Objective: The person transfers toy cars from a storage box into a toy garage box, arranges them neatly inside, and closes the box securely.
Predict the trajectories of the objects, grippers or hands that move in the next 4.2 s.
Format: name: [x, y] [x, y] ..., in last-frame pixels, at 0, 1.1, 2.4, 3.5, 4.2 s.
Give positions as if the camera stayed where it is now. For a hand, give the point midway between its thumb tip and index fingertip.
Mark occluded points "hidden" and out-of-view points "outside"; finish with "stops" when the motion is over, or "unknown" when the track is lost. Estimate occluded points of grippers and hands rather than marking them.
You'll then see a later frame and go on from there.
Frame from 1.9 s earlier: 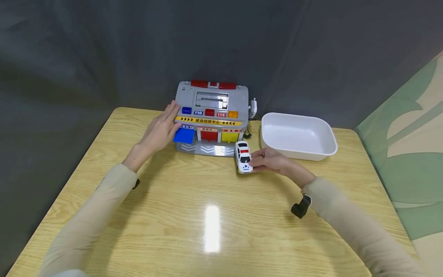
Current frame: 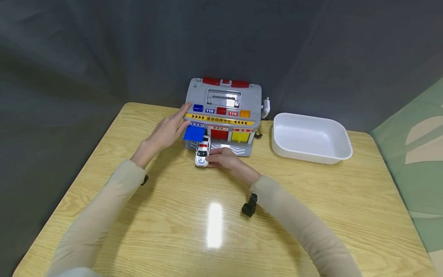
white toy police car: [202, 152] [196, 147] [196, 144] hidden hidden
right hand: [211, 156] [205, 148] [205, 147] [208, 143] [209, 146]

